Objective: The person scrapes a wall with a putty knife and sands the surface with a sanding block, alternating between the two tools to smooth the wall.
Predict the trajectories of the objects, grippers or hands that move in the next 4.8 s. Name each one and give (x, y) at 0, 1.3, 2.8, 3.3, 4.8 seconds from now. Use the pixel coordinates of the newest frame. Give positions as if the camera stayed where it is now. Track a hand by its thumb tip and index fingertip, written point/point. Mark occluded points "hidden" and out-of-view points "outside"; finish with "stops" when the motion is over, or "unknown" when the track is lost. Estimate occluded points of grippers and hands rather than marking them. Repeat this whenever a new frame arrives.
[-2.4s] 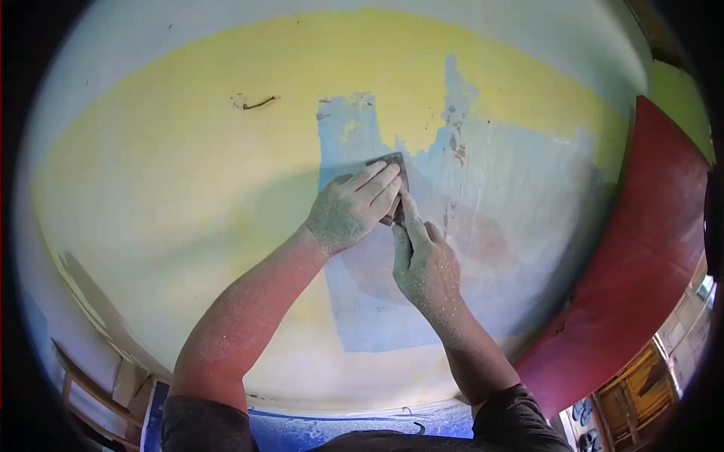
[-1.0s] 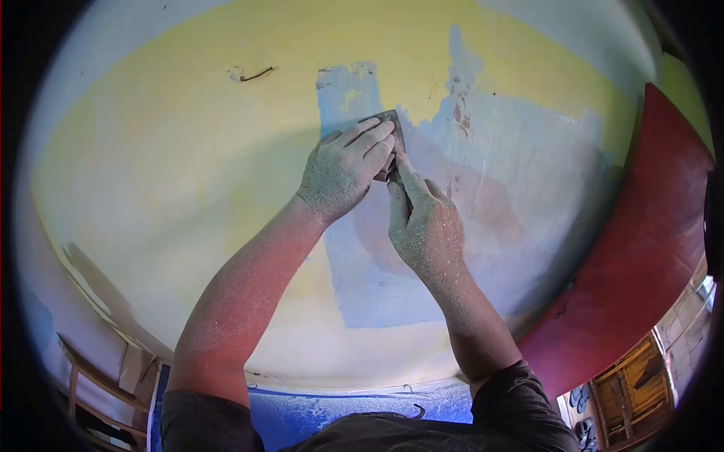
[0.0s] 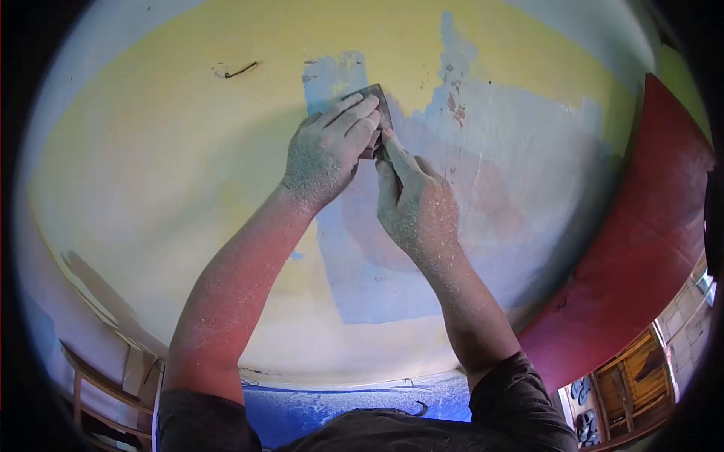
metal putty knife: (382, 130) (370, 106) (385, 126) (383, 142) (382, 128)
folded dark sandpaper: (370, 147) (358, 117) (372, 141) (371, 158) (368, 145)
left hand: (364, 134)/(375, 116) (351, 108)/(365, 90) (368, 130)/(376, 111) (362, 141)/(376, 124) (363, 129)/(374, 114)
right hand: (389, 171)/(389, 138) (375, 140)/(379, 104) (388, 165)/(392, 130) (386, 179)/(389, 141) (385, 167)/(390, 133)

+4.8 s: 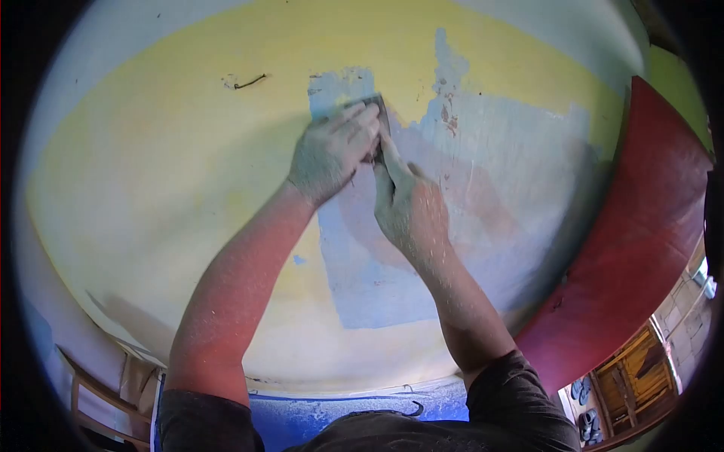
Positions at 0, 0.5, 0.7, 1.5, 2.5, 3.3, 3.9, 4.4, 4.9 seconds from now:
metal putty knife: (381, 138) (379, 126) (378, 115) (378, 118) (387, 328) (399, 352) (440, 337) (405, 343) (412, 334)
folded dark sandpaper: (369, 154) (368, 142) (367, 128) (366, 132) (357, 333) (378, 355) (408, 359) (390, 353) (387, 346)
left hand: (364, 139)/(374, 125) (362, 128)/(372, 112) (359, 114)/(372, 98) (356, 120)/(370, 103) (348, 311)/(362, 318) (381, 338)/(383, 346) (408, 353)/(401, 349) (391, 345)/(387, 337) (376, 342)/(379, 333)
right hand: (385, 173)/(389, 142) (381, 157)/(384, 126) (380, 147)/(383, 115) (380, 151)/(382, 120) (389, 346)/(395, 334) (398, 364)/(400, 369) (440, 353)/(442, 348) (393, 359)/(404, 358) (397, 347)/(405, 350)

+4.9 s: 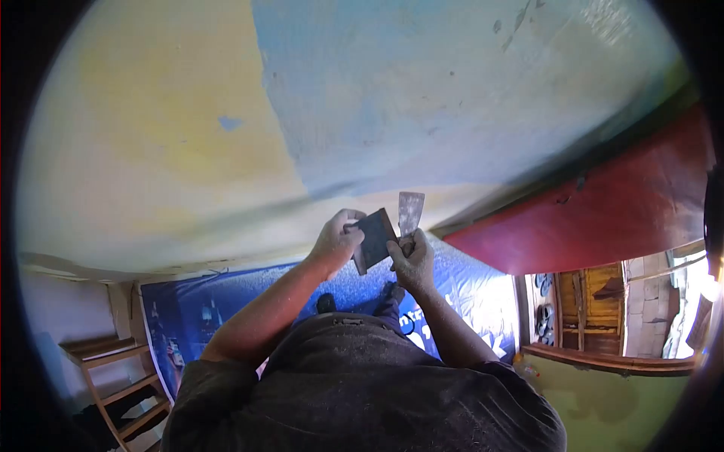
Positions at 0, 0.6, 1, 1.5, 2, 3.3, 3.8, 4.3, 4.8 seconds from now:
metal putty knife: (408, 224) (426, 177) (577, 19) hidden outside outside outside outside outside
folded dark sandpaper: (374, 240) (353, 180) outside outside stops
left hand: (361, 235)/(363, 219) (352, 189)/(346, 142) unknown
right hand: (389, 242)/(399, 245) (420, 223)/(444, 178) (586, 88)/(611, 49) (618, 43)/(619, 0) (610, 68)/(615, 14) (598, 32)/outside (602, 37)/outside (576, 41)/outside (536, 68)/(535, 12)

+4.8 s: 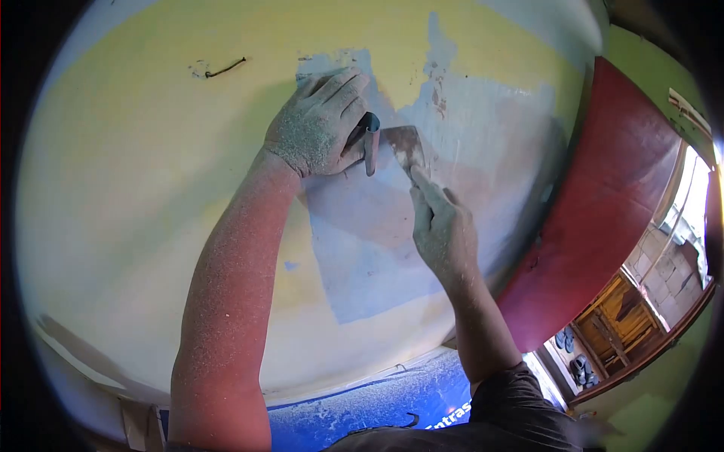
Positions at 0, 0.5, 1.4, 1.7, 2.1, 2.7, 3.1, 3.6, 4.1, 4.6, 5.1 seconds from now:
metal putty knife: (412, 160) (406, 138) (413, 151) (426, 152) (423, 136) (416, 131) (416, 122) (406, 141) (402, 132) (399, 126) (423, 139)
right hand: (420, 192)/(416, 170) (415, 176)/(412, 153) (421, 178)/(419, 159) (433, 181)/(432, 162) (432, 166)/(429, 148) (429, 168)/(423, 145) (425, 163)/(421, 139) (415, 178)/(413, 153) (407, 168)/(405, 137) (412, 169)/(407, 139) (432, 171)/(429, 146)

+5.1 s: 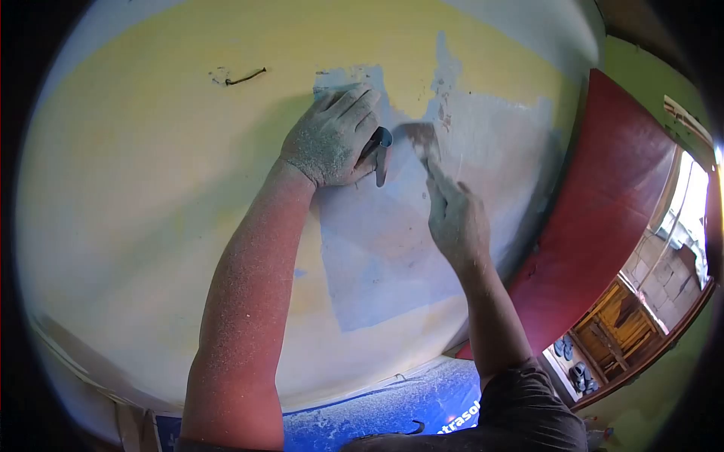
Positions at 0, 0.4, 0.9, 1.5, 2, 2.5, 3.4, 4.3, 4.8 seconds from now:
metal putty knife: (428, 154) (432, 155) (419, 226) (382, 307) (422, 307) (400, 329) (453, 355) (461, 350) (445, 362)
folded dark sandpaper: (380, 151) (380, 152) (380, 152) (380, 154) (381, 153) (384, 157) (413, 386) (425, 381) (419, 392)
left hand: (374, 148)/(368, 118) (373, 151)/(367, 119) (370, 153)/(369, 117) (371, 151)/(371, 122) (371, 151)/(371, 121) (374, 150)/(378, 134) (405, 393)/(399, 372) (407, 410)/(420, 398) (405, 413)/(413, 404)
right hand: (436, 183)/(433, 160) (441, 187)/(439, 165) (409, 252)/(433, 227) (379, 313)/(374, 316) (417, 332)/(424, 311) (405, 362)/(407, 336) (429, 377)/(438, 371) (440, 374)/(446, 371) (431, 385)/(437, 376)

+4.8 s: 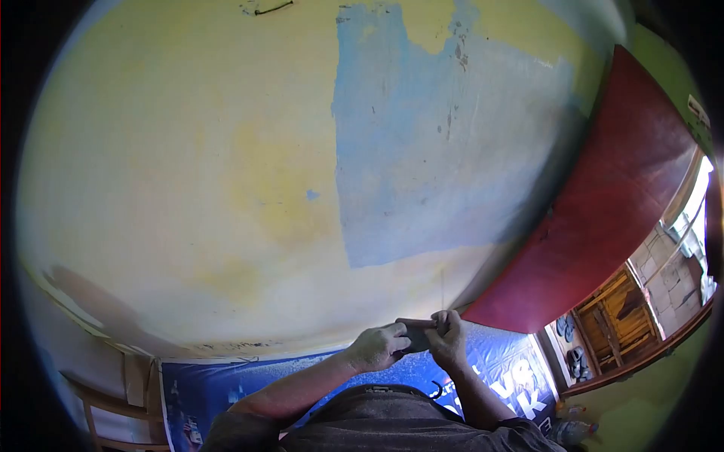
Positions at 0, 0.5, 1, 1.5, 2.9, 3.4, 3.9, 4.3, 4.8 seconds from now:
metal putty knife: (443, 307) (420, 302) (416, 306) (441, 301) (474, 291) (487, 312) (486, 191) (455, 151) (459, 102)
folded dark sandpaper: (415, 334) (411, 324) (410, 341) (415, 341) (453, 44) (455, 63) (330, 20) stops
left hand: (399, 354)/(408, 346) (404, 339)/(414, 327) (403, 341)/(406, 330) (417, 345)/(415, 330) (465, 83)/(479, 60) (470, 98)/(480, 77) (343, 44)/(360, 13) stops
right hand: (428, 329)/(435, 321) (413, 329)/(427, 323) (414, 337)/(422, 327) (427, 329)/(432, 323) (460, 309)/(459, 312) (482, 316)/(481, 313) (491, 228)/(496, 205) (459, 185)/(462, 158) (463, 134)/(464, 109)

